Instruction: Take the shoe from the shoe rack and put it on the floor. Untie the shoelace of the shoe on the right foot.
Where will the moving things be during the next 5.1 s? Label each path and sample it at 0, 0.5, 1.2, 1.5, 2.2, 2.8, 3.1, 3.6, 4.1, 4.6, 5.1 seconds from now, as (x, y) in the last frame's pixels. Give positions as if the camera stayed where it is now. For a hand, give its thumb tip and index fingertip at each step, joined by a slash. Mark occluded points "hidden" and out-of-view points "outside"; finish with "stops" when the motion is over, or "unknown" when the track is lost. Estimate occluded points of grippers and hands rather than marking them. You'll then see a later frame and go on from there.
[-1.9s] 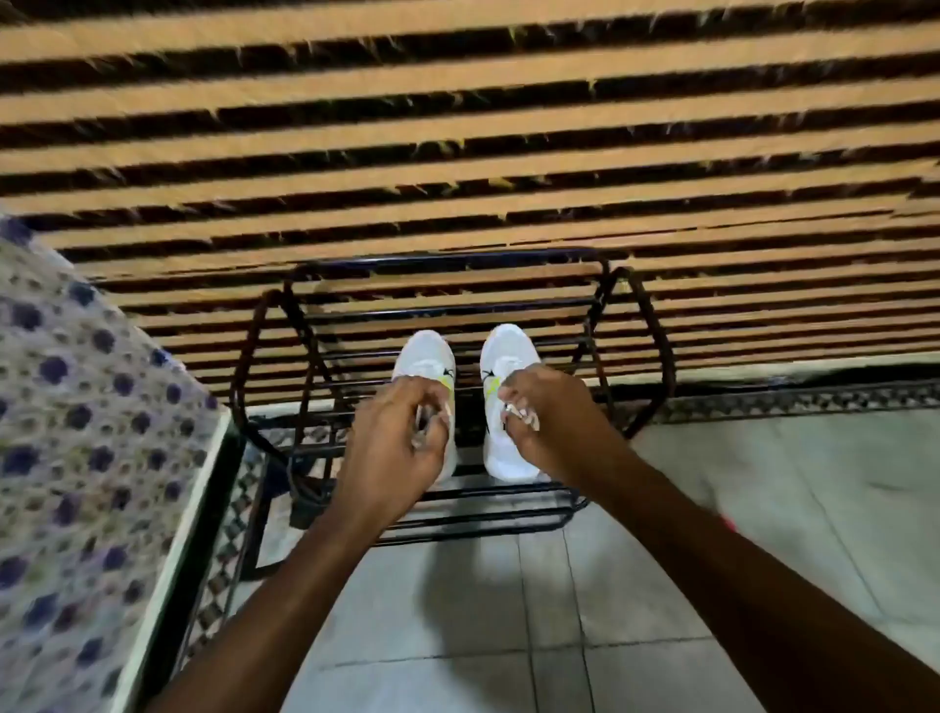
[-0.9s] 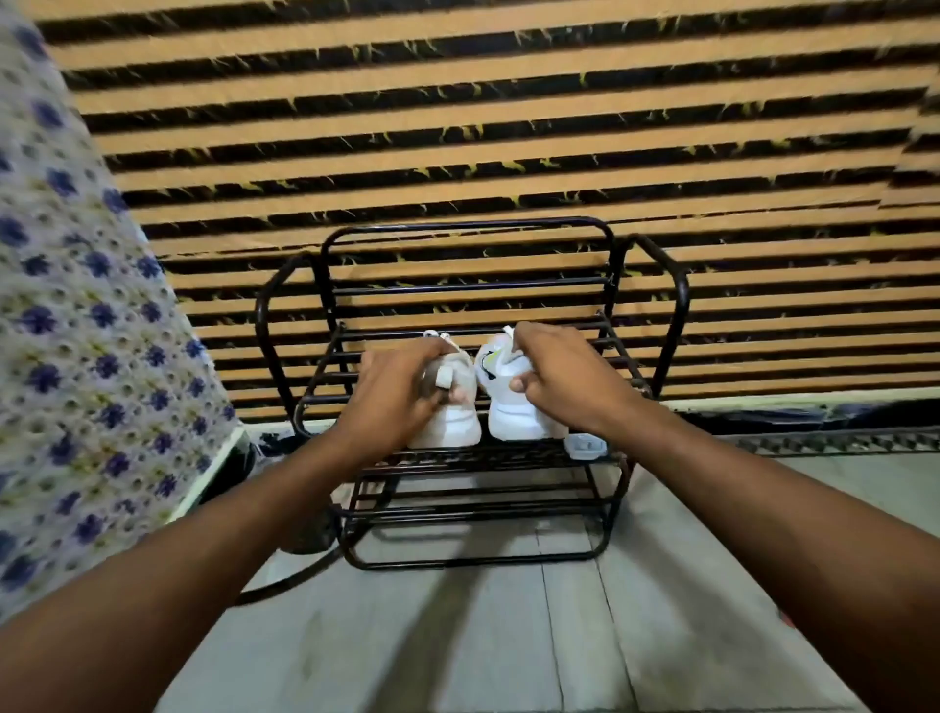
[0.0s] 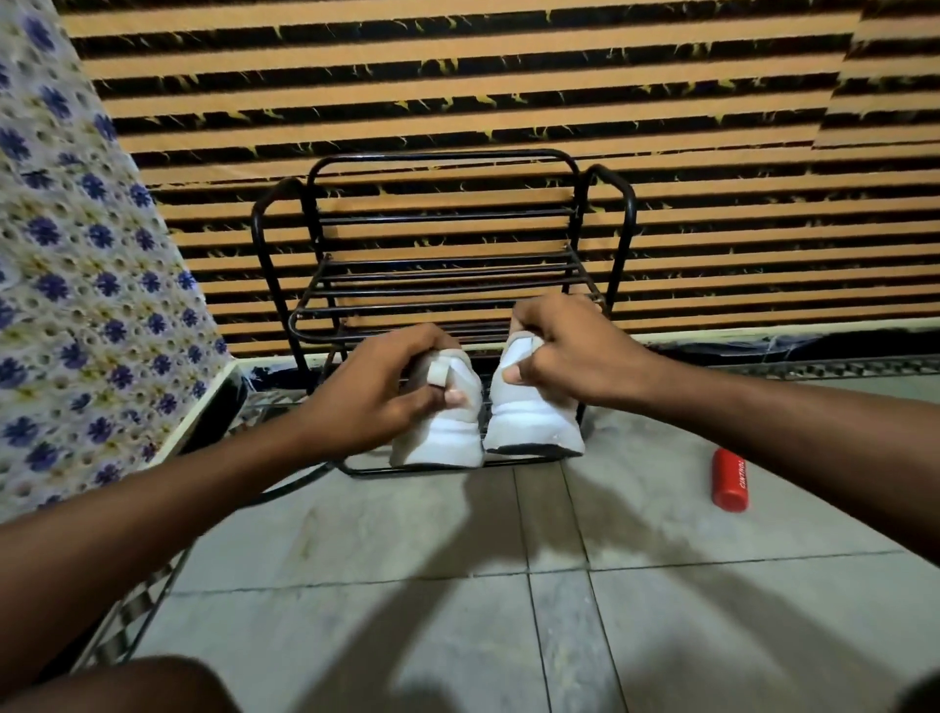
white sneaker with green stripe: (439, 412) (454, 506) (455, 534) stops
white sneaker with green stripe: (529, 400) (513, 503) (509, 530) stops
white shoelace: hidden hidden (507, 510) (516, 528) (514, 523) (506, 514) (518, 514) (506, 502) (512, 513) (513, 513) (509, 503)
left hand: (463, 391)/(461, 362) (465, 505)/(469, 482) (474, 583)/(476, 561) (501, 518)/(508, 506) (501, 514)/(504, 520) (486, 507)/(484, 509) (507, 507)/(517, 501) (480, 475)/(489, 480) (503, 487)/(505, 484) (496, 491)/(499, 494) (487, 480)/(500, 476)
right hand: (502, 375)/(523, 359) (496, 495)/(506, 480) (503, 593)/(514, 563) (530, 537)/(532, 514) (526, 533)/(524, 527) (530, 532)/(529, 532) (529, 526)/(531, 526) (524, 527)/(525, 532) (525, 533)/(527, 533) (525, 538)/(529, 533) (524, 541)/(529, 535)

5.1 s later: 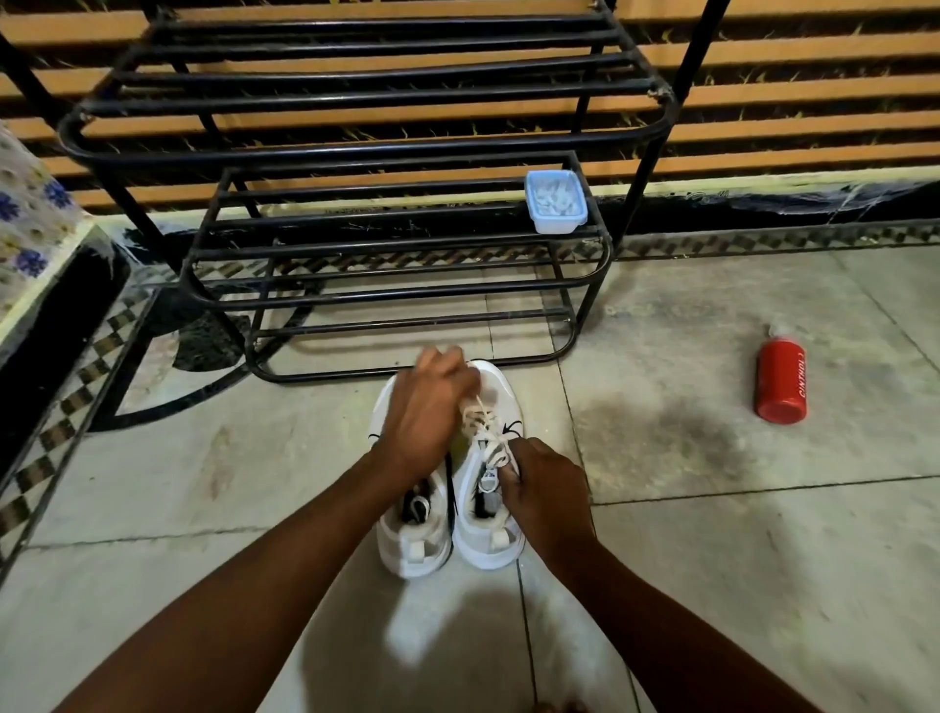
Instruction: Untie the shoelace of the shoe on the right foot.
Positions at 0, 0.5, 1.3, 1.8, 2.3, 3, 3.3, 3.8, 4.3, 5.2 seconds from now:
left hand: (456, 399)/(475, 394) (466, 393)/(466, 399) (437, 374)/(441, 385) (484, 500)/(476, 434) (486, 500)/(473, 422) (484, 503)/(466, 426) (484, 502)/(468, 429) (478, 503)/(468, 433) (475, 494)/(471, 429) (485, 505)/(466, 442)
right hand: (507, 476)/(515, 470) (515, 473)/(514, 463) (507, 470)/(506, 455) (496, 466)/(488, 436) (512, 428)/(503, 423) (488, 443)/(481, 437) (501, 418)/(510, 419) (528, 411)/(535, 420) (544, 396)/(545, 398) (517, 405)/(514, 411)

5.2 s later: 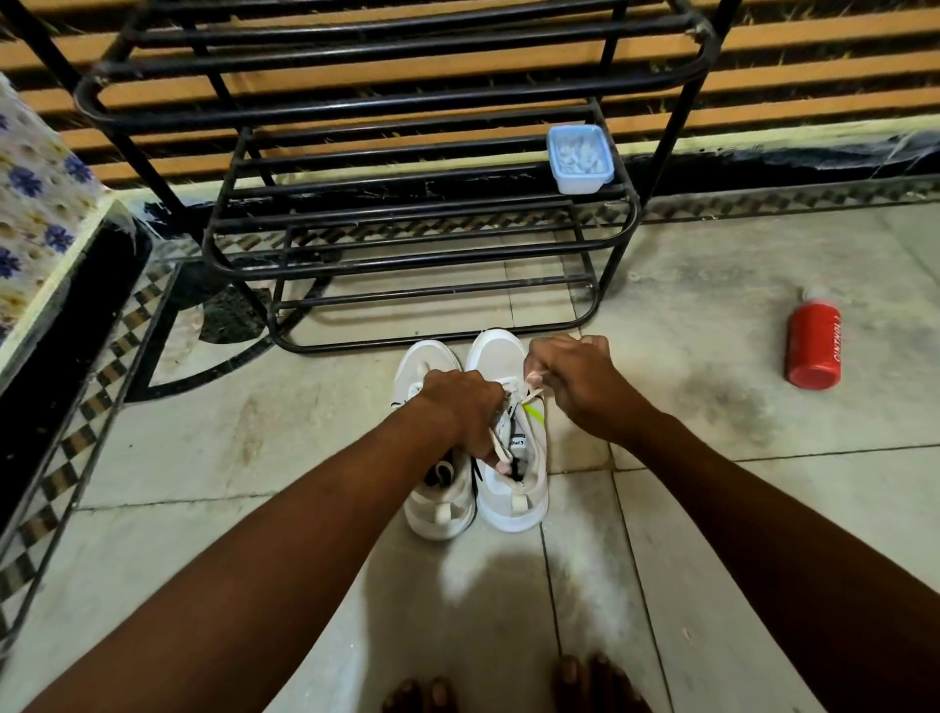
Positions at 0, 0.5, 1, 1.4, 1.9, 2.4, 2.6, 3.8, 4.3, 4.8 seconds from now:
white shoelace: (520, 397) (526, 392) (537, 389) (548, 385) (532, 393) (548, 393) (542, 400) (524, 400) (527, 402) (521, 397)
left hand: (509, 470)/(488, 409) (512, 471)/(488, 412) (514, 468)/(489, 405) (514, 470)/(492, 403) (513, 469)/(491, 404) (514, 470)/(494, 397) (525, 442)/(498, 397) (493, 381)/(485, 379) (511, 393)/(512, 401) (523, 400)/(510, 394)
right hand: (541, 372)/(538, 378) (541, 381)/(544, 373) (569, 348)/(565, 357) (594, 344)/(588, 348) (545, 400)/(530, 383) (567, 362)/(623, 365) (572, 410)/(581, 396) (545, 446)/(539, 421) stops

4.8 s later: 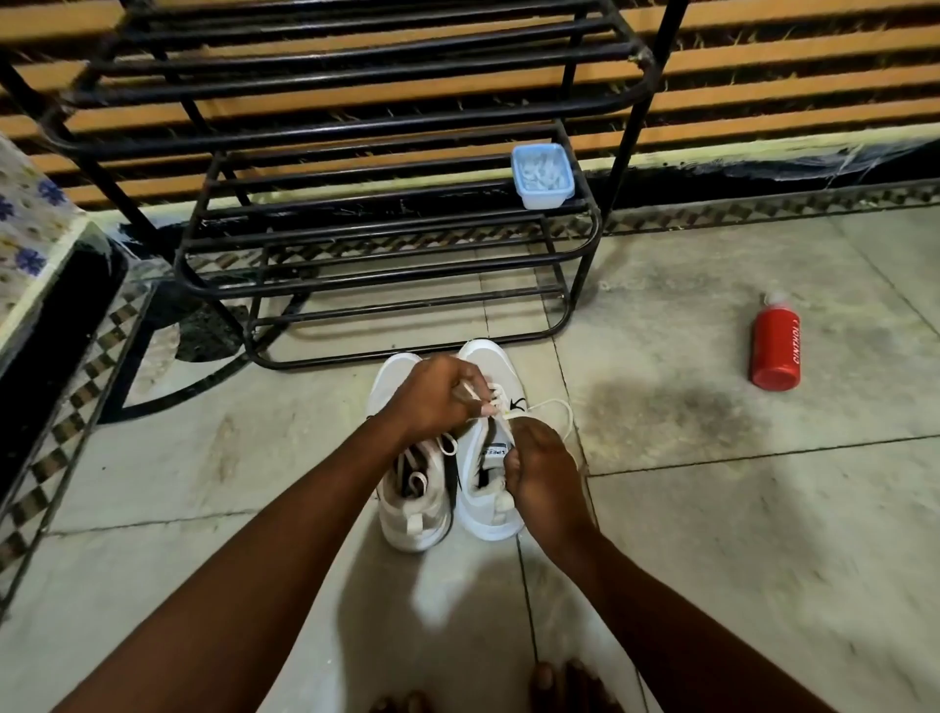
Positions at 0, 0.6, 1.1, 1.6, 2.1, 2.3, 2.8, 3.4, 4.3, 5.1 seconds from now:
left hand: (495, 409)/(483, 403) (485, 382)/(478, 385) (477, 386)/(476, 394) (440, 360)/(460, 341) (474, 404)/(483, 402) (453, 371)/(464, 368) (460, 365)/(464, 366) (470, 418)/(495, 409) (472, 410)/(478, 398) (482, 476)/(472, 398)
right hand: (514, 451)/(511, 432) (516, 456)/(515, 430) (519, 452)/(518, 422) (510, 469)/(516, 427) (493, 443)/(501, 419) (512, 429)/(502, 415) (510, 436)/(506, 422) (508, 452)/(509, 412) (515, 453)/(501, 403) (502, 430)/(490, 413)

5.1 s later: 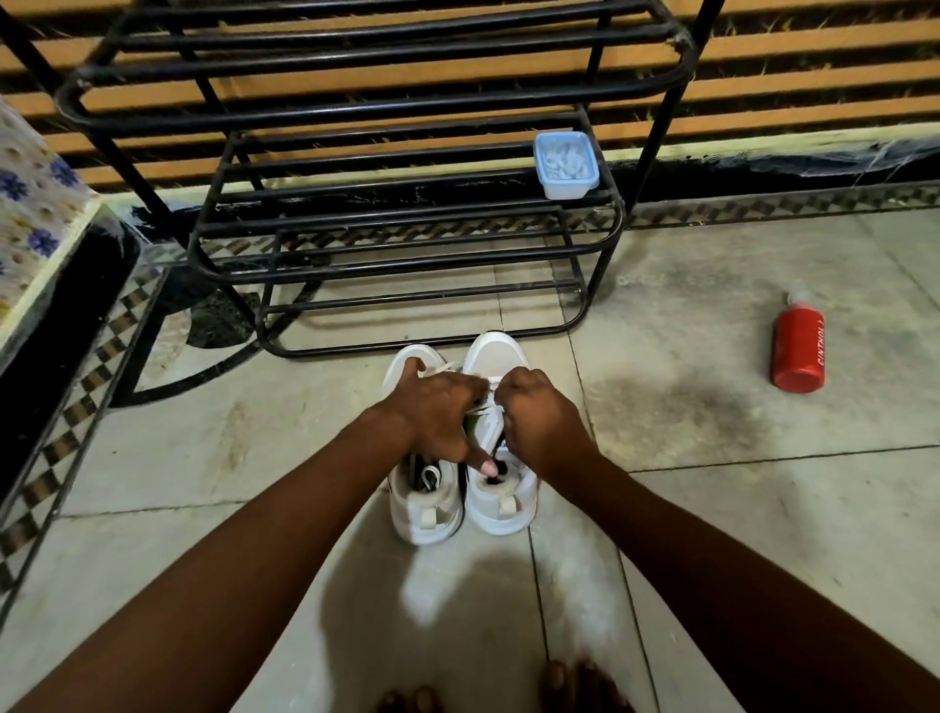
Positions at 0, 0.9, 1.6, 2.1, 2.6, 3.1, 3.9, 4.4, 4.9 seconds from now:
white shoelace: (495, 401) (504, 398) (515, 385) (512, 391) (508, 396) (518, 384) (512, 389) (518, 390) (533, 387)
right hand: (516, 425)/(505, 408) (518, 398)/(521, 395) (551, 363)/(548, 360) (566, 349)/(575, 370) (530, 397)/(557, 387) (541, 348)/(547, 355) (557, 388)/(537, 390) (562, 353)/(559, 356) (549, 355)/(575, 364)

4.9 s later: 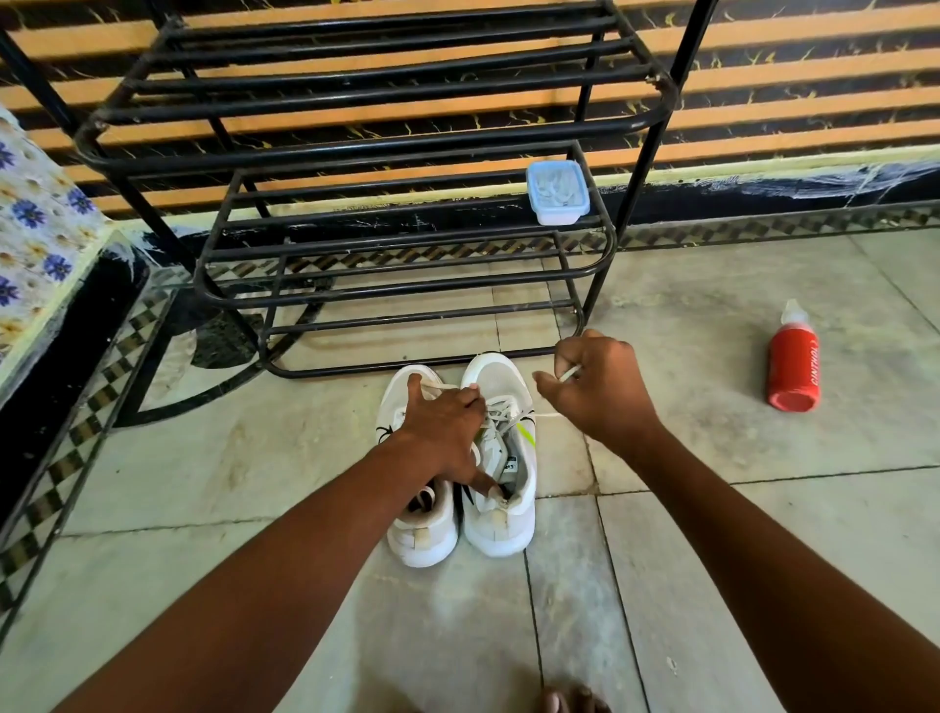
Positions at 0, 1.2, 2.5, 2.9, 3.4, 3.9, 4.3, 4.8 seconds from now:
white shoelace: (526, 409) (533, 416) (501, 420) (492, 411) (494, 412) (496, 417) stops
left hand: (503, 493)/(481, 398) (503, 443)/(479, 406) (482, 399)/(486, 396) (472, 387)/(478, 392) (468, 387)/(481, 392) (484, 416)/(484, 407) (450, 370)/(467, 362) (481, 420)/(485, 410)
right hand: (541, 377)/(565, 386) (629, 398)/(619, 396) (520, 464)/(518, 433) (525, 472)/(515, 434) (516, 465)/(514, 437) (510, 455)/(514, 440) stops

